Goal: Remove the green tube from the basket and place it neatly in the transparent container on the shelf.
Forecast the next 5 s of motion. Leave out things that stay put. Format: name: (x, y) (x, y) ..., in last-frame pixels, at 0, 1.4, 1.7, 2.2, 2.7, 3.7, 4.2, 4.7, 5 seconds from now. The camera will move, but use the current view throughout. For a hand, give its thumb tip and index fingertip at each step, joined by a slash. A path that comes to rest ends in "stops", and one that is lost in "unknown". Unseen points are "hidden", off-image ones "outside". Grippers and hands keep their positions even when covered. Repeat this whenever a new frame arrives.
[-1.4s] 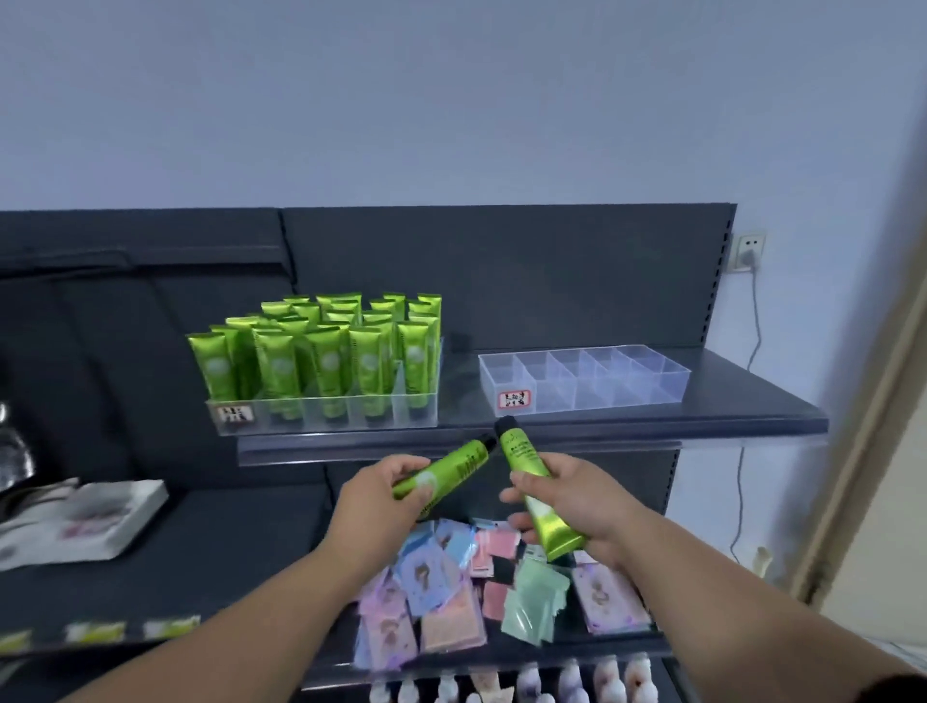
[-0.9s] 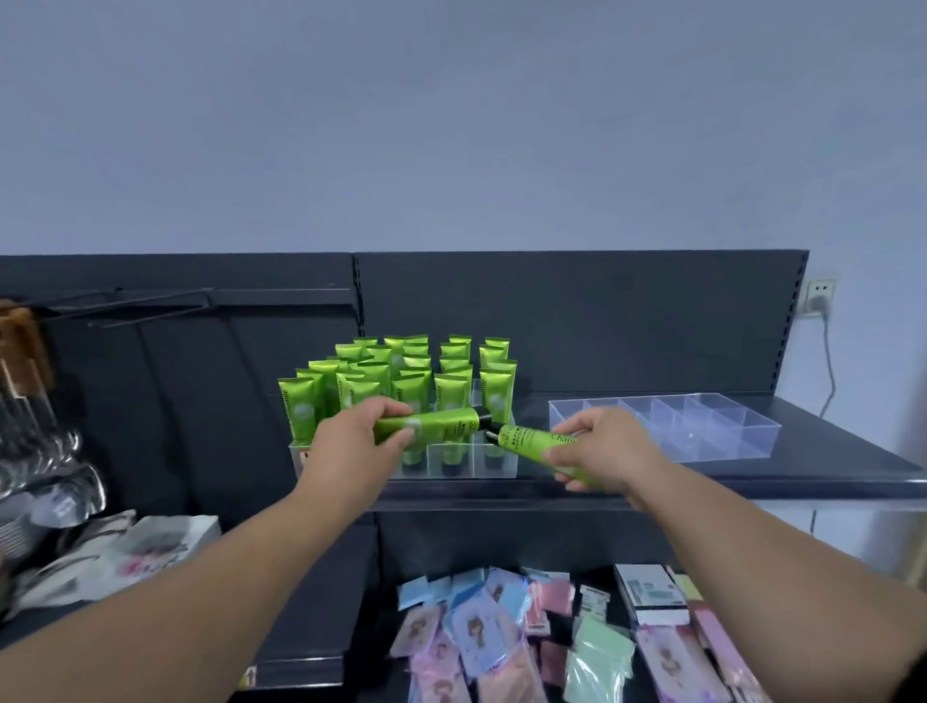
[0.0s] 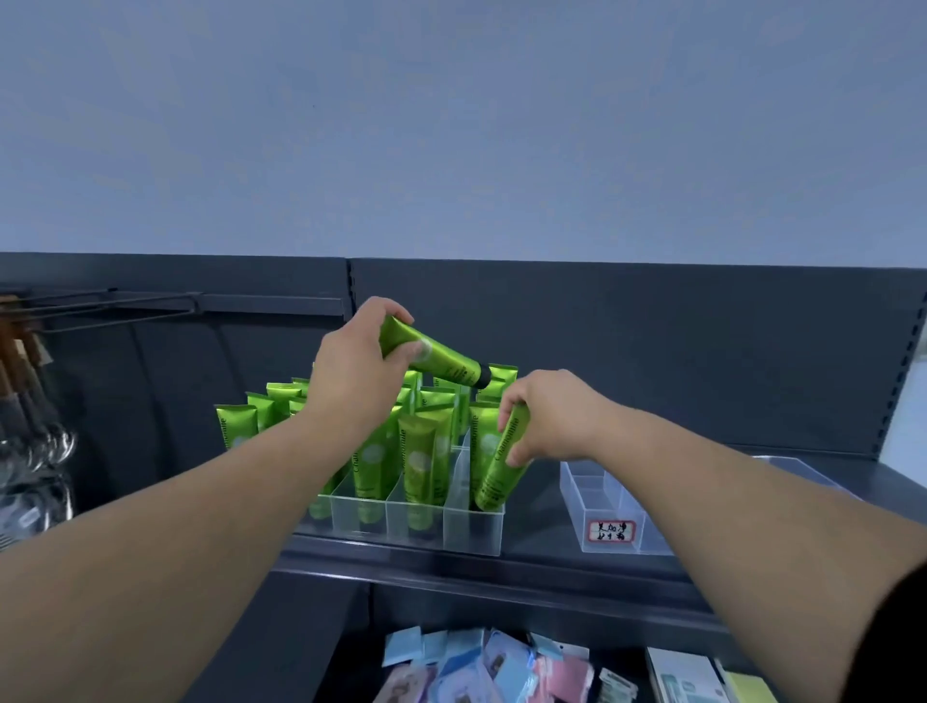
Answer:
green tube with black cap: (435, 355) (428, 393) (431, 402) hidden hidden hidden hidden hidden hidden
green tube with black cap: (503, 461) (491, 478) (489, 482) (467, 480) (465, 480) (472, 474) stops
left hand: (424, 336)/(411, 319) (439, 384)/(449, 367) (431, 390)/(439, 386) (484, 420)/(474, 419) (477, 428)/(471, 422) (510, 442)/(504, 398) (625, 661)/(610, 553) outside outside
right hand: (504, 462)/(499, 431) (458, 451)/(482, 413) (456, 463)/(485, 422) (473, 458)/(488, 418) (487, 430)/(496, 413) (532, 477)/(532, 450) (655, 683)/(692, 602) outside outside

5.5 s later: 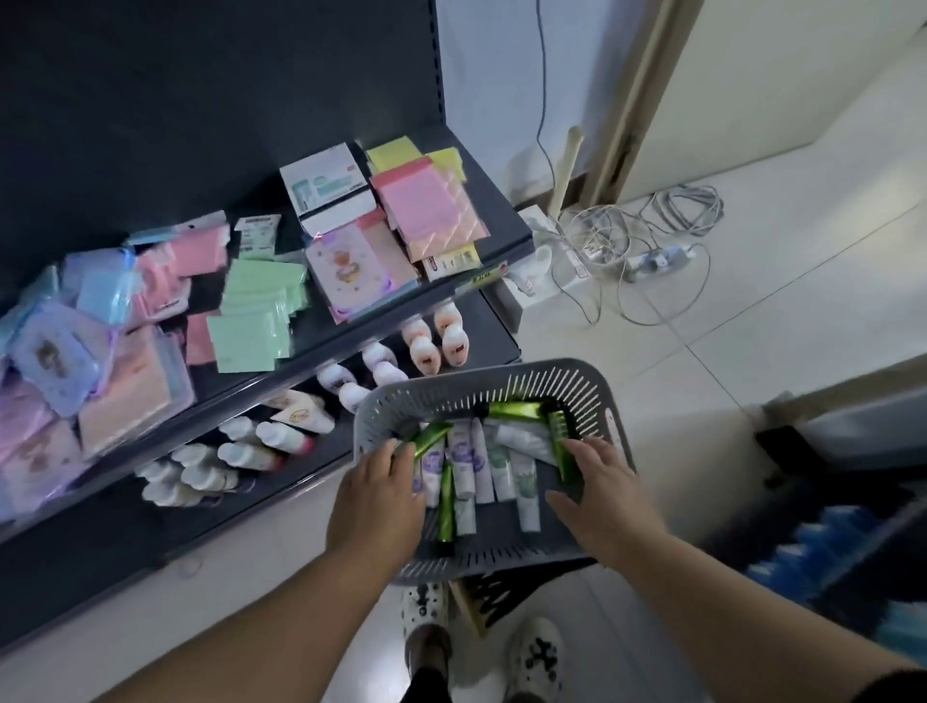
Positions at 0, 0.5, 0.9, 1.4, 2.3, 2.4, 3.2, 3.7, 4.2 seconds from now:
green tube with black cap: (429, 438) (429, 438) (443, 436) (452, 444) (207, 375) (92, 362) hidden hidden hidden
green tube with black cap: (511, 410) (511, 410) (510, 408) (508, 424) (301, 355) (177, 331) hidden hidden hidden
left hand: (429, 476)/(411, 428) (426, 460)/(427, 422) (433, 465)/(437, 429) (443, 462)/(433, 435) (115, 415)/(107, 348) outside unknown
right hand: (543, 484)/(563, 429) (486, 437)/(509, 418) (497, 407)/(507, 403) (473, 431)/(497, 438) (267, 393)/(288, 404) (129, 378)/(174, 363) unknown

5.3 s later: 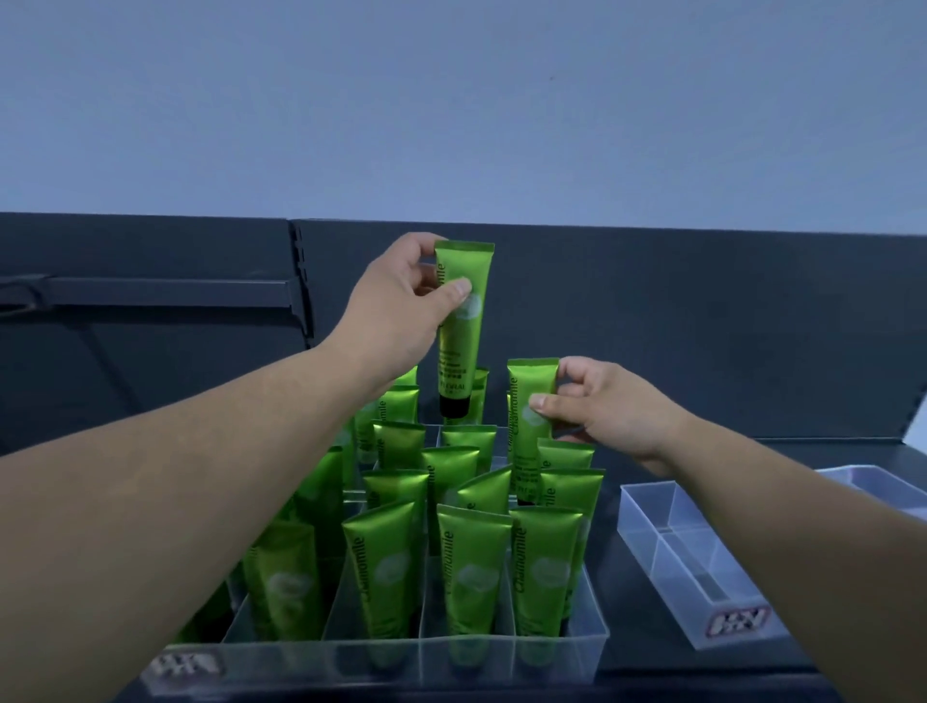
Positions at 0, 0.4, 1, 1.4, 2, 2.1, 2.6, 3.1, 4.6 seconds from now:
green tube with black cap: (461, 326) (453, 336) (458, 341) (432, 356) (402, 395) (396, 398) (394, 408) (394, 435) hidden
green tube with black cap: (532, 425) (529, 458) (530, 462) (530, 462) (530, 462) (530, 462) (530, 462) (530, 462) hidden
left hand: (466, 281)/(468, 253) (460, 292)/(463, 266) (460, 299)/(462, 273) (419, 315)/(423, 300) (381, 428)/(378, 424) (377, 429)/(374, 426) (377, 434)/(372, 432) (379, 441)/(382, 437) outside
right hand: (529, 404)/(526, 395) (543, 435)/(538, 423) (459, 322)/(463, 301) (435, 308)/(437, 306) (406, 367)/(412, 375) (399, 371)/(407, 379) (398, 386)/(406, 391) (406, 430)/(393, 426) outside

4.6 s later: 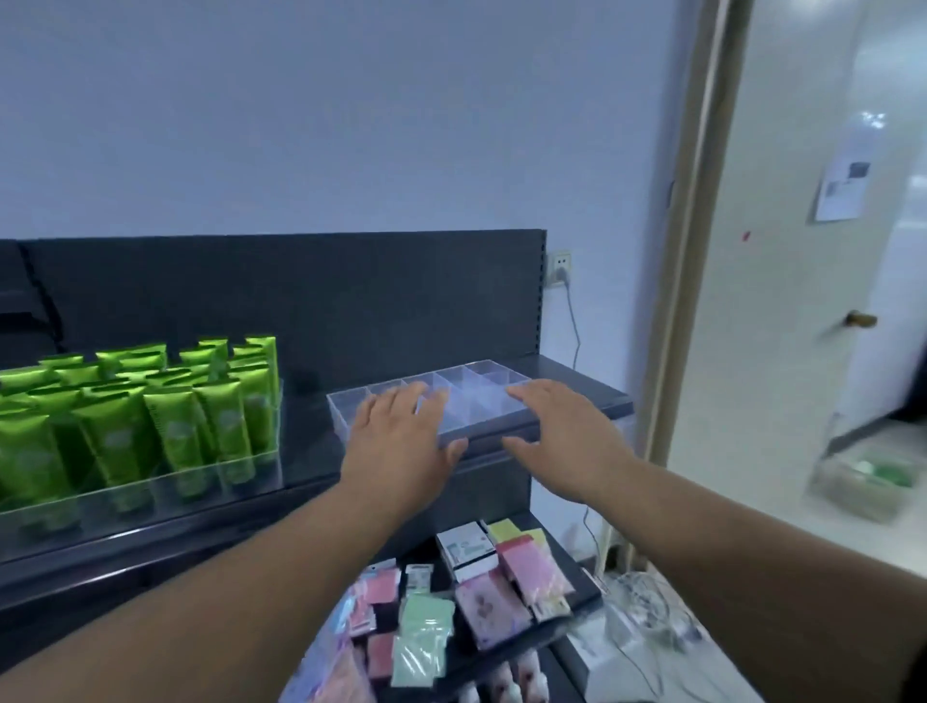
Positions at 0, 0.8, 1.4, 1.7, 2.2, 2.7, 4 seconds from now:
green tube with black cap: hidden outside outside outside outside outside (480, 483)
green tube with black cap: hidden outside outside outside outside outside (519, 483)
left hand: (467, 430)/(447, 375) (570, 620)/(546, 583) outside outside outside outside (481, 512)/(463, 474)
right hand: (503, 432)/(505, 381) (648, 656)/(656, 610) outside outside outside outside (539, 491)/(523, 478)

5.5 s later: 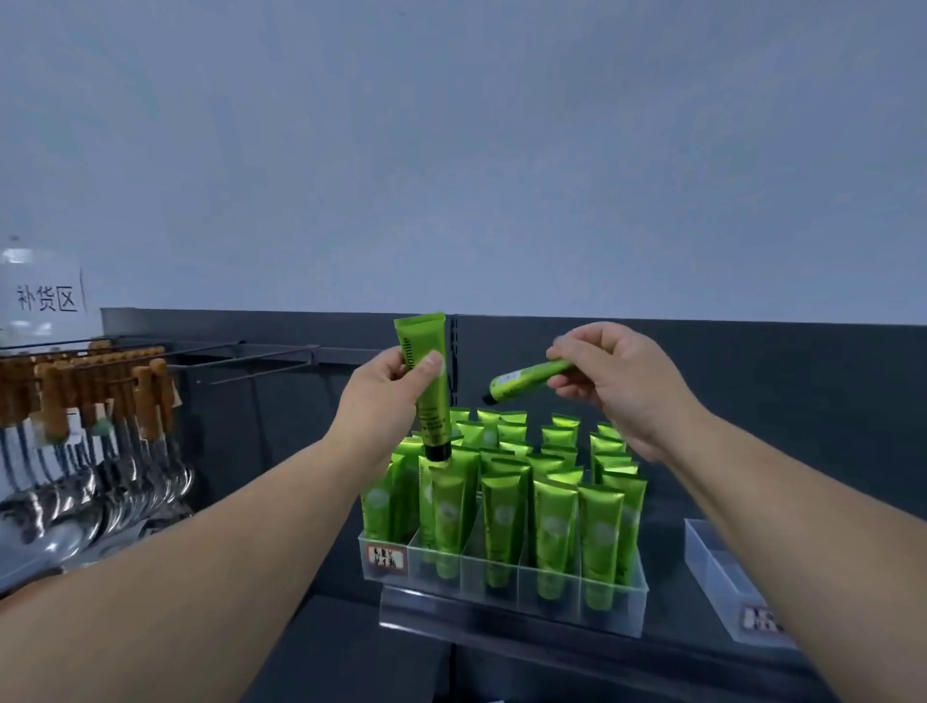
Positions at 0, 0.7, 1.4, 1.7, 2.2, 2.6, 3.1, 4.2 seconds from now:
green tube with black cap: (427, 384) (410, 363) (421, 412) (419, 412) (412, 413) (406, 421) (405, 409) (406, 405)
green tube with black cap: (530, 378) (477, 381) (476, 423) (475, 422) (468, 420) (459, 417) (467, 422) (460, 442)
left hand: (436, 351)/(441, 367) (420, 349)/(421, 348) (431, 415)/(439, 418) (430, 414)/(439, 418) (422, 413)/(432, 415) (415, 425)/(425, 425) (416, 406)/(422, 407) (419, 396)/(425, 398)
right hand: (547, 347)/(555, 350) (477, 345)/(482, 345) (465, 397)/(473, 398) (466, 396)/(473, 398) (459, 393)/(466, 395) (451, 393)/(458, 393) (457, 400)/(464, 402) (439, 442)/(439, 439)

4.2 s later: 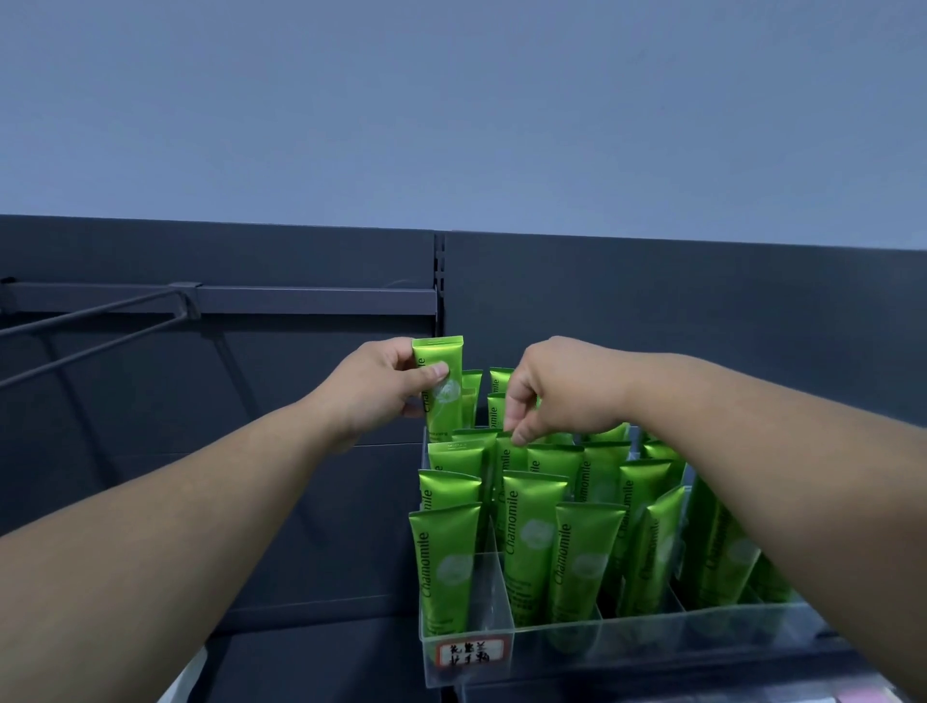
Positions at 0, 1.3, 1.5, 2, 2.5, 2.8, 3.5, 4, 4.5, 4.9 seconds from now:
green tube with black cap: (440, 387) (454, 375) (477, 338) (689, 325) (763, 308) (743, 356) (675, 412) (705, 389) (689, 405) (676, 404)
green tube with black cap: (547, 439) (560, 421) (571, 412) hidden hidden hidden hidden hidden hidden hidden
left hand: (446, 367)/(453, 369) (456, 344)/(465, 346) (479, 292)/(489, 292) (701, 286)/(711, 278) (698, 359)/(691, 351) (691, 403)/(679, 387) (679, 405)/(673, 403) (676, 402)/(675, 402) stops
right hand: (506, 442)/(506, 437) (537, 411)/(534, 407) (583, 351)/(576, 348) (676, 328)/(667, 310) (759, 286)/(749, 289) (735, 338)/(729, 337) (700, 428)/(682, 429) (711, 367)/(702, 381) (690, 399)/(676, 398) (684, 397)/(662, 393)

